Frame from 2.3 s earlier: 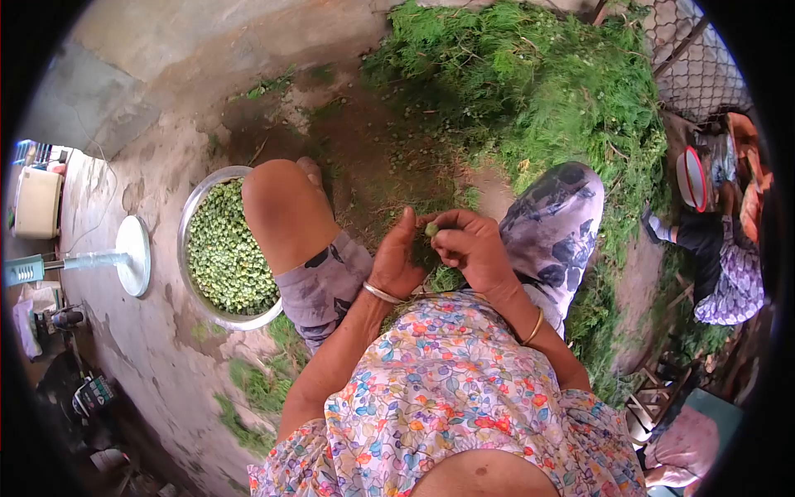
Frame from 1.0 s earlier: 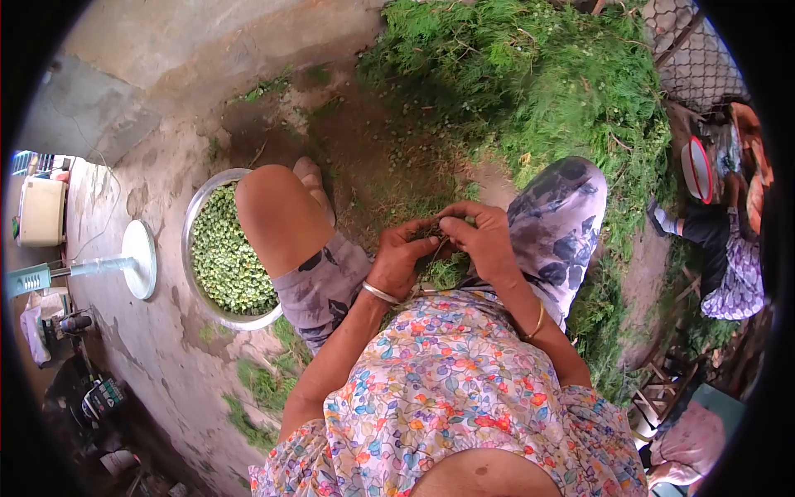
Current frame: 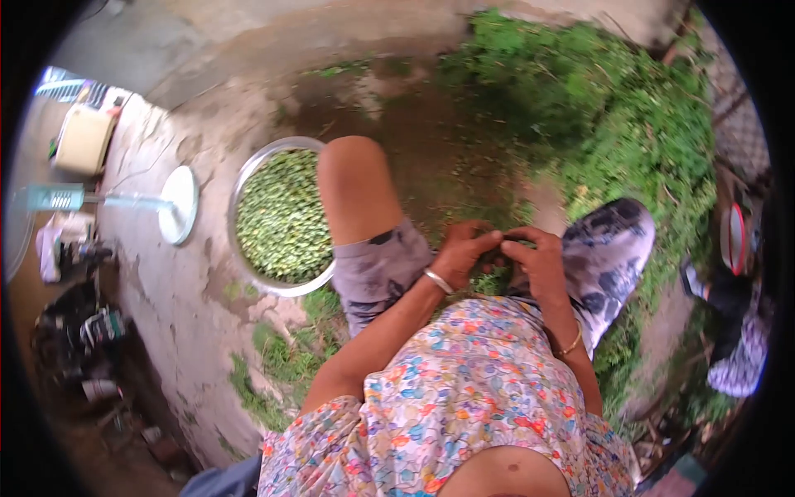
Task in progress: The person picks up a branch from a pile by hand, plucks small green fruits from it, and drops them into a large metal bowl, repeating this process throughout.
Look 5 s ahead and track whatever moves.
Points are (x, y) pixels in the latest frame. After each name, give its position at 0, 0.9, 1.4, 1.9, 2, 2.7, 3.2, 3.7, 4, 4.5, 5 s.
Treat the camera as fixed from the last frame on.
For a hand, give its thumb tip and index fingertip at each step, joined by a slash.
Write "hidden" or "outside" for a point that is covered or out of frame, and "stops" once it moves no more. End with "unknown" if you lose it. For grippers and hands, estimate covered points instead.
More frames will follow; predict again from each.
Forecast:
small clump of green sprigs: (493, 257) (307, 334) hidden hidden hidden hidden hidden hidden hidden hidden hidden
handful of small green fruits: hidden (522, 246) (497, 233) (491, 235) hidden hidden hidden (416, 202) (371, 222) (412, 215) (439, 197)
left hand: (498, 233)/(498, 234) (304, 322)/(309, 317) (263, 318)/(277, 316) (293, 205)/(284, 209) (298, 204)/(288, 205) (279, 197)/(277, 193) (289, 195)/(292, 194) (271, 228)/(274, 222) (327, 235)/(334, 231) (333, 240)/(337, 234) (368, 337)/(364, 334)
right hand: (508, 244)/(506, 239) (524, 231)/(523, 227) (498, 214)/(496, 212) (489, 218)/(487, 217) (484, 218)/(483, 216) (476, 224)/(476, 222) (477, 217)/(476, 214) (420, 174)/(411, 186) (360, 236)/(360, 216) (427, 200)/(401, 201) (486, 157)/(429, 170)

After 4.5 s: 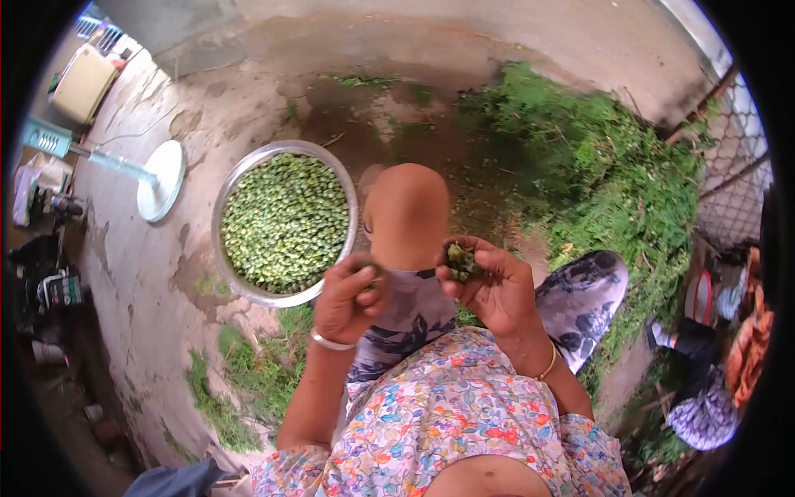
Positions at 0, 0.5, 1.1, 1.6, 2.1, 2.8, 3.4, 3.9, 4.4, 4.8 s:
handful of small green fruits: (461, 261) (483, 248) hidden hidden hidden hidden hidden hidden hidden hidden
left hand: (369, 269)/(374, 264) (350, 360)/(345, 356) (361, 350)/(356, 346) (370, 274)/(373, 262) (469, 265)/(467, 255) (402, 308)/(395, 305) (436, 249)/(431, 243) (398, 233)/(393, 232) (426, 213)/(425, 210) (525, 186)/(528, 181)
right hand: (479, 250)/(450, 246) (529, 219)/(479, 221) (321, 119)/(293, 138) (547, 185)/(534, 195) (599, 169)/(588, 177) (616, 176)/(602, 193) (613, 181)/(600, 192) (609, 186)/(597, 197) (611, 176)/(599, 191) (591, 192)/(591, 182)

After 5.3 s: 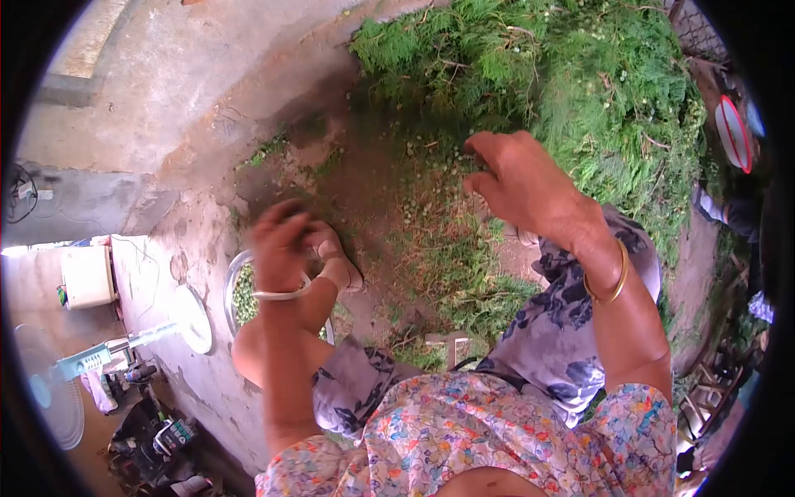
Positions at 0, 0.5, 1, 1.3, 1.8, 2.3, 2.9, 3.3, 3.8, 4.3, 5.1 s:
handful of green sprigs and fruits: hidden hidden (418, 165) (418, 165) (418, 165) (423, 162) (428, 159) (423, 158) (417, 156) (220, 152) (160, 179)
left hand: (301, 217)/(302, 203) (273, 248)/(261, 226) (426, 225)/(393, 210) (429, 201)/(402, 183) (435, 189)/(421, 169) (442, 183)/(432, 161) (436, 197)/(440, 180) (455, 190)/(441, 173) (425, 182)/(424, 169) (310, 136)/(324, 123) (287, 162)/(305, 149)
right hand: (477, 181)/(494, 173) (496, 185)/(513, 172) (489, 201)/(492, 152) (482, 217)/(485, 164) (490, 226)/(490, 174) (486, 233)/(483, 178) (486, 236)/(485, 185) (472, 237)/(474, 189) (491, 212)/(476, 179) (425, 186)/(424, 168) (391, 196)/(386, 192)

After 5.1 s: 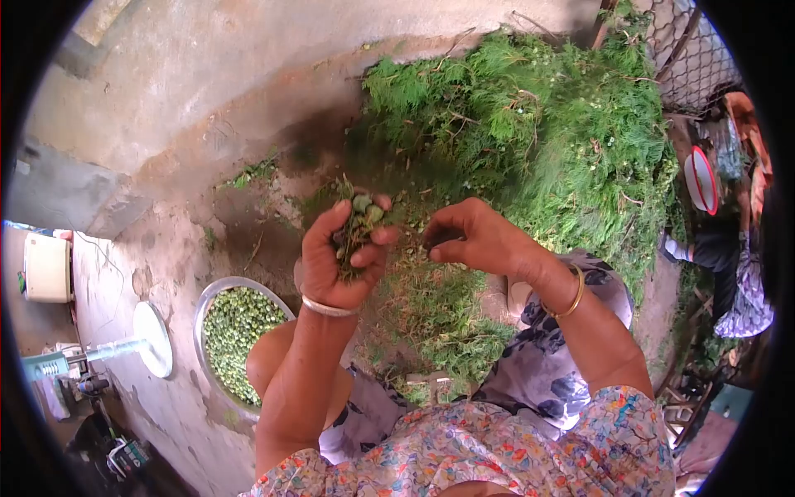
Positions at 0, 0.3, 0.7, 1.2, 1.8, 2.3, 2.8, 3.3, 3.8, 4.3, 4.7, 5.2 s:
handful of green sprigs and fruits: (356, 227) (328, 223) (301, 217) (393, 236) (409, 248) (410, 243) (417, 258) (424, 252) (413, 232) (419, 238) (421, 245) (418, 235)
thin twig with green leaves: hidden (415, 222) (428, 189) hidden hidden hidden hidden hidden hidden hidden hidden hidden
handful of small green fruits: hidden hidden hidden hidden (451, 207) (443, 208) (452, 212) (461, 216) (470, 220) hidden hidden hidden
left hand: (338, 203)/(360, 193) (304, 200)/(332, 186) (277, 198)/(300, 178) (377, 208)/(398, 206) (402, 216)/(421, 216) (401, 206)/(429, 211) (411, 209)/(429, 219) (416, 209)/(435, 222) (396, 197)/(423, 202) (403, 204)/(430, 204) (403, 205)/(436, 202) (392, 201)/(427, 199)
right hand: (433, 249)/(424, 245) (436, 253)/(437, 263) (454, 229)/(456, 240) (435, 226)/(429, 202) (453, 202)/(450, 198) (451, 211)/(446, 209) (426, 243)/(423, 235) (437, 218)/(440, 224) (461, 199)/(456, 204) (445, 249)/(441, 247) (446, 239)/(440, 229) (459, 256)/(452, 255)

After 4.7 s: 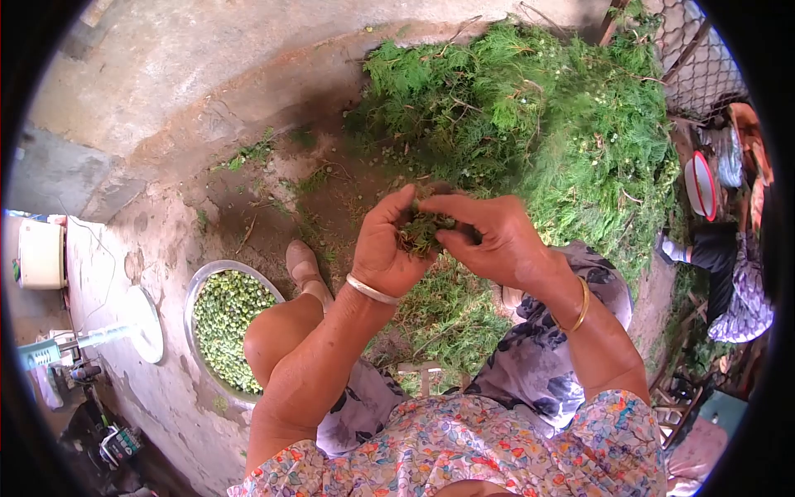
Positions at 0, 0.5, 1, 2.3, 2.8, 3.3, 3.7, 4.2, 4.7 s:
handful of green sprigs and fruits: (420, 230) (417, 219) (419, 221) (416, 216) (419, 212) (417, 220) (415, 221) (414, 216) (413, 214)
left hand: (402, 187)/(437, 186) (391, 183)/(427, 182) (400, 187)/(433, 189) (390, 182)/(421, 184) (390, 178)/(428, 182) (390, 181)/(428, 183) (392, 183)/(431, 186) (380, 182)/(418, 183) (382, 179)/(424, 182)
right hand: (447, 224)/(441, 214) (461, 242)/(453, 241) (454, 225)/(450, 213) (456, 214)/(458, 190) (478, 184)/(471, 182) (442, 221)/(442, 214) (438, 237)/(438, 223) (446, 212)/(447, 205) (438, 226)/(432, 233)

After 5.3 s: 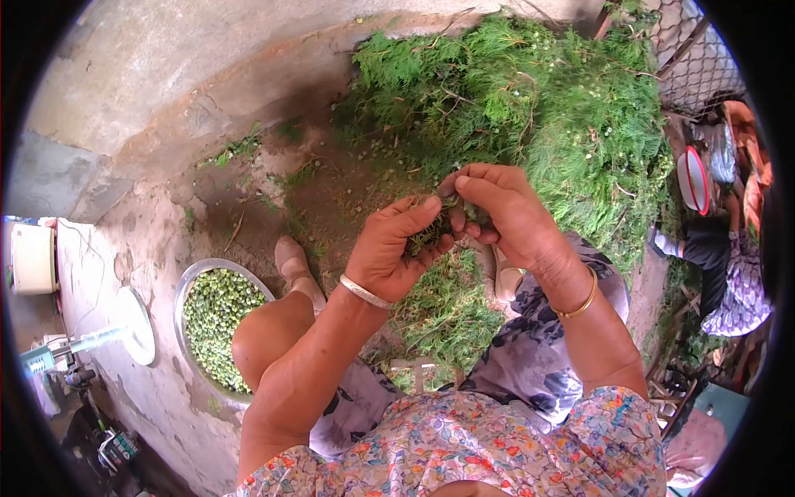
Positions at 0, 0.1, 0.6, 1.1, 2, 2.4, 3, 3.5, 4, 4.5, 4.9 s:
handful of green sprigs and fruits: (427, 230) (426, 235) (412, 214) (407, 210) (407, 206) (406, 206) (413, 215) (418, 213) (420, 217) (417, 221) (418, 228)
handful of small green fruits: (472, 214) (471, 217) hidden hidden hidden hidden hidden (495, 201) hidden hidden hidden
left hand: (429, 199)/(444, 200) (434, 207)/(444, 203) (395, 180)/(429, 190) (374, 175)/(417, 177) (367, 169)/(422, 170) (354, 170)/(420, 169) (377, 169)/(440, 180) (365, 168)/(430, 174) (372, 173)/(433, 180) (377, 175)/(431, 183) (403, 188)/(433, 193)
right hand: (462, 181)/(446, 196) (457, 186)/(444, 200) (465, 182)/(462, 198) (425, 233)/(426, 228) (436, 230)/(425, 220) (434, 246)/(427, 238) (433, 229)/(431, 215) (501, 155)/(469, 178) (447, 199)/(447, 192) (442, 200)/(446, 197) (441, 211)/(440, 202)

